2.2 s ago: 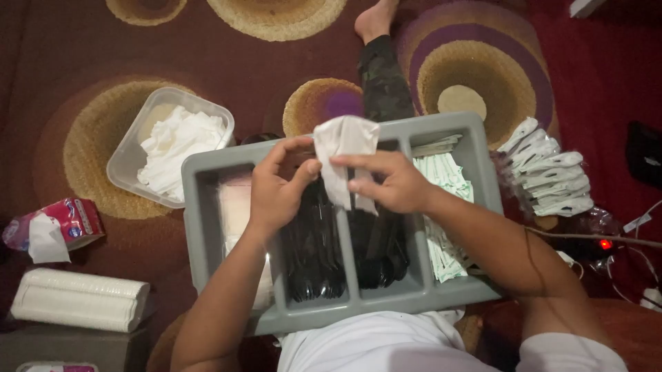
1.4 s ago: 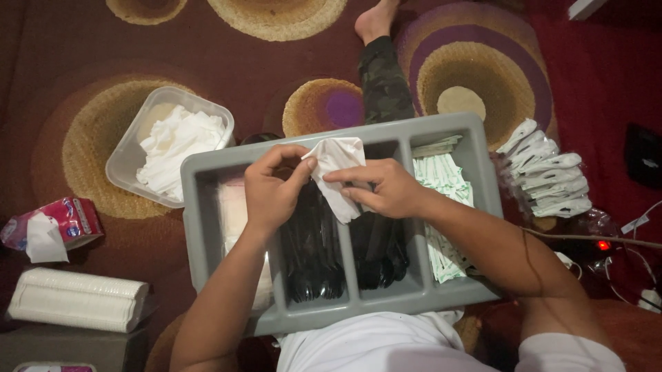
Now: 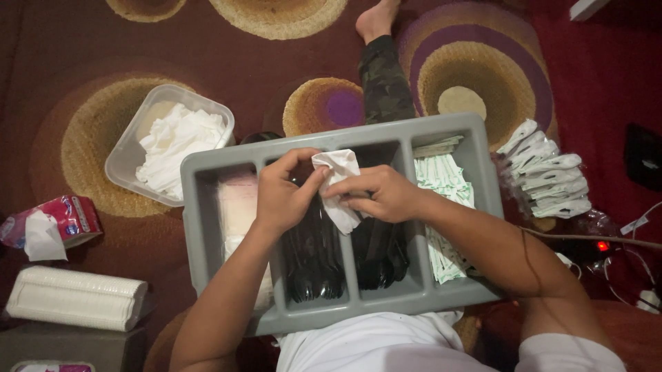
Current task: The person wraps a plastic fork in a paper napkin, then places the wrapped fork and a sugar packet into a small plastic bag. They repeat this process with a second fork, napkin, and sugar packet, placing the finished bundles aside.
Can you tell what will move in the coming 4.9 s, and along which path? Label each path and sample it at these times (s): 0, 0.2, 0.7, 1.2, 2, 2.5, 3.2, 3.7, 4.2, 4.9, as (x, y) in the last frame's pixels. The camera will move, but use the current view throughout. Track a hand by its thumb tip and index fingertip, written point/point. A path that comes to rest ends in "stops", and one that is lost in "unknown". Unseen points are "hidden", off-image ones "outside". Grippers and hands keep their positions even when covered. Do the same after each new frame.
black plastic fork in white napkin: (339, 187) (337, 185) (335, 184) (335, 182) (332, 186) (331, 185) (322, 173) (316, 171) (319, 182) (323, 188)
left hand: (327, 169)/(321, 154) (326, 165)/(319, 152) (319, 162)/(312, 152) (317, 162)/(304, 144) (318, 158)/(311, 154) (317, 159)/(312, 153) (297, 148)/(291, 140) (291, 145)/(285, 137) (306, 152)/(300, 144) (311, 156)/(306, 147)
right hand: (344, 200)/(326, 192) (341, 202)/(329, 163) (338, 196)/(331, 141) (334, 192)/(322, 153) (340, 194)/(324, 171) (337, 193)/(319, 174) (346, 173)/(344, 168) (342, 182)/(351, 189) (338, 211)/(333, 152) (339, 217)/(321, 172)

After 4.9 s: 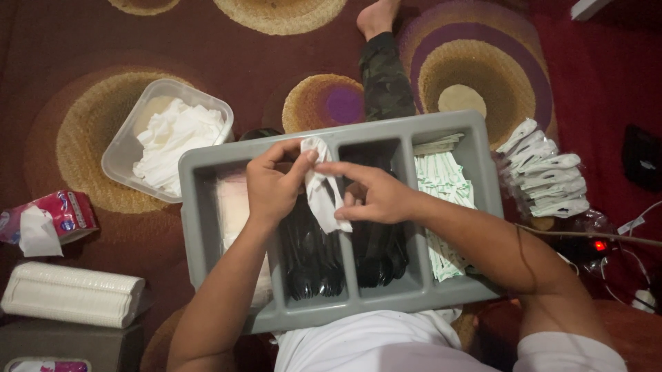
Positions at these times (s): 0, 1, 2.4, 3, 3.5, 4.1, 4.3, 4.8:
black plastic fork in white napkin: (324, 185) (353, 129) (353, 129) (347, 134) (344, 138) (347, 134) (349, 133) (354, 129)
left hand: (312, 153)/(307, 144) (346, 176)/(344, 163) (345, 179)/(337, 163) (344, 185)/(337, 174) (340, 181)/(333, 178) (335, 179)/(333, 167) (336, 181)/(332, 170) (338, 175)/(336, 159)
right hand: (339, 214)/(322, 170) (347, 168)/(353, 111) (348, 169)/(354, 113) (351, 175)/(347, 118) (346, 171)/(342, 125) (345, 168)/(346, 118) (350, 169)/(350, 122) (344, 173)/(355, 113)

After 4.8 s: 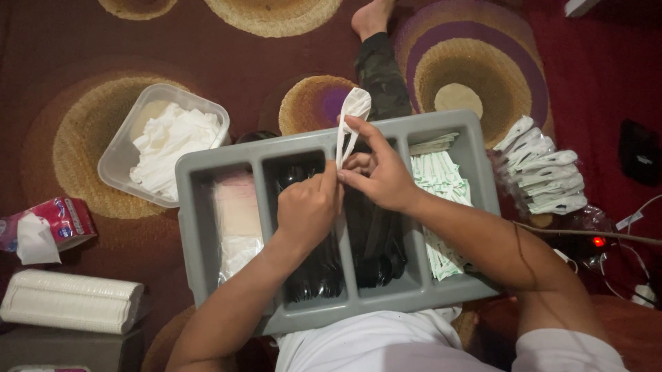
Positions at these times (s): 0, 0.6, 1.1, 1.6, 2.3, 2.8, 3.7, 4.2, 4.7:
black plastic fork in white napkin: (349, 130) (355, 124) (359, 121) (359, 118) (550, 42) (519, 51) (503, 51) (385, 108) (380, 109)
slim white and green sugar packet: hidden hidden hidden hidden hidden hidden (435, 139) (354, 117) (374, 130)
left hand: (334, 177)/(332, 161) (339, 183)/(336, 168) (343, 178)/(336, 171) (341, 174)/(339, 171) (407, 195)/(406, 185) (433, 171)/(432, 183) (413, 138)/(417, 139) (338, 144)/(338, 141) (362, 155)/(363, 157)
right hand: (340, 174)/(349, 115) (341, 170)/(353, 112) (347, 164)/(360, 107) (348, 162)/(363, 106) (511, 65)/(579, 20) (482, 86)/(537, 30) (466, 89)/(519, 30) (375, 151)/(392, 89) (371, 152)/(382, 93)

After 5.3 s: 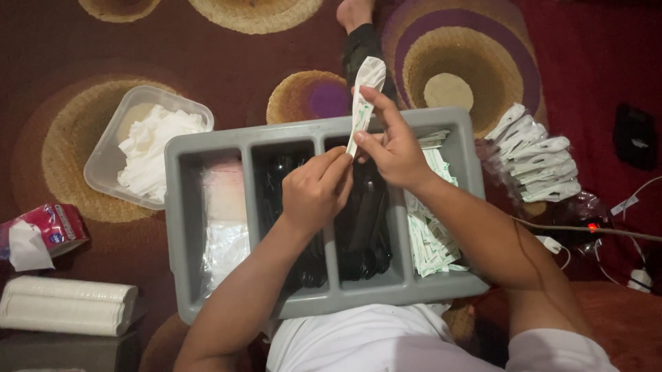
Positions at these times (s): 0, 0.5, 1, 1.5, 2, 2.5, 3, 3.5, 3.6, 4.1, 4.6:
black plastic fork in white napkin: (364, 102) (375, 96) (387, 87) (362, 97) (364, 95) (385, 85) (374, 91) (374, 90) (375, 89) (365, 97) (378, 87)
slim white and green sugar packet: (360, 126) (368, 121) (378, 112) (356, 121) (358, 116) (380, 107) (370, 113) (370, 112) (371, 112) (361, 119) (370, 112)
small clear plastic bag: hidden hidden hidden hidden hidden hidden hidden (235, 214) (234, 214) (245, 123) (326, 133)
left hand: (350, 163)/(352, 156) (353, 166)/(359, 157) (373, 214)/(378, 180) unknown
right hand: (358, 132)/(363, 87) (366, 125)/(375, 79) (377, 114)/(390, 68) (354, 123)/(364, 79) (359, 119)/(372, 75) (383, 113)/(388, 72) (371, 112)/(376, 76) (372, 114)/(377, 78) (373, 114)/(377, 77) (364, 124)/(370, 82) (371, 111)/(385, 69)

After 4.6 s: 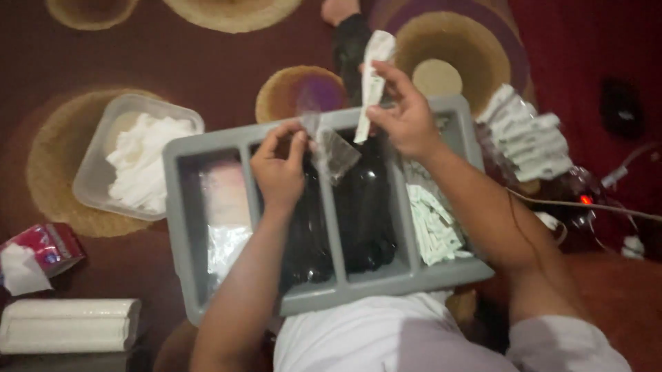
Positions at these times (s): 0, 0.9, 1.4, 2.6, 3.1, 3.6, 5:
black plastic fork in white napkin: (372, 84) (328, 129) (304, 114) (347, 147) (374, 120) (336, 162) (340, 130)
slim white and green sugar packet: (367, 110) (334, 156) (312, 145) (364, 173) (385, 149) (348, 186) (347, 157)
small clear plastic bag: (325, 134) (306, 134) (286, 119) (355, 182) (342, 184) (304, 151) (275, 113)
left hand: (301, 132)/(297, 121) (301, 140)/(276, 119) (287, 130)/(256, 111) (300, 165)/(295, 135) (329, 177)/(331, 167) (288, 141)/(282, 142) (297, 141)/(283, 132)
right hand: (367, 109)/(379, 65) (337, 154)/(328, 111) (315, 143)/(304, 96) (362, 171)/(332, 130) (386, 158)/(370, 106) (352, 187)/(327, 145) (348, 158)/(331, 116)

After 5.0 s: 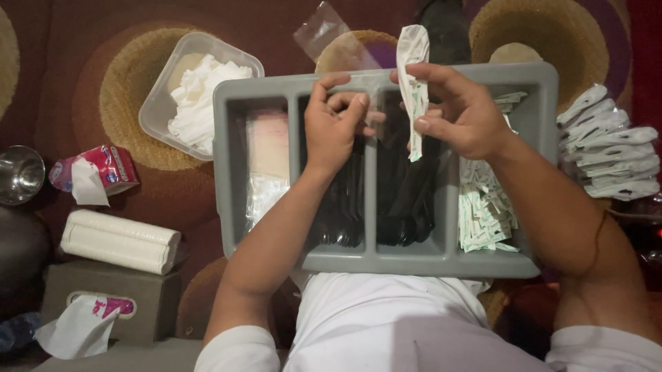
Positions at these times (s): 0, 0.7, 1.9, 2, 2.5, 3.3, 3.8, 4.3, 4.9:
black plastic fork in white napkin: (415, 90) (412, 91) (400, 138) (401, 137) (407, 132) (401, 139) (399, 132) (395, 127) (393, 124)
slim white and green sugar packet: (416, 121) (414, 121) (417, 160) (417, 160) (423, 155) (415, 159) (417, 153) (411, 146) (408, 144)
small clear plastic bag: (346, 62) (357, 84) (332, 80) (332, 80) (327, 78) (333, 84) (343, 83) (346, 83) (355, 77)
left hand: (363, 96)/(349, 84) (394, 127)/(394, 119) (345, 90)/(335, 72) (344, 90)/(335, 72) (343, 88)/(329, 69) (366, 105)/(354, 79) (378, 116)/(369, 90) (384, 122)/(374, 93) (392, 127)/(385, 98)
right hand: (417, 122)/(409, 72) (414, 123)/(408, 73) (419, 155)/(389, 121) (419, 155)/(389, 120) (429, 154)/(401, 119) (416, 155)/(386, 123) (424, 157)/(411, 112) (415, 151)/(404, 84) (409, 148)/(392, 87)

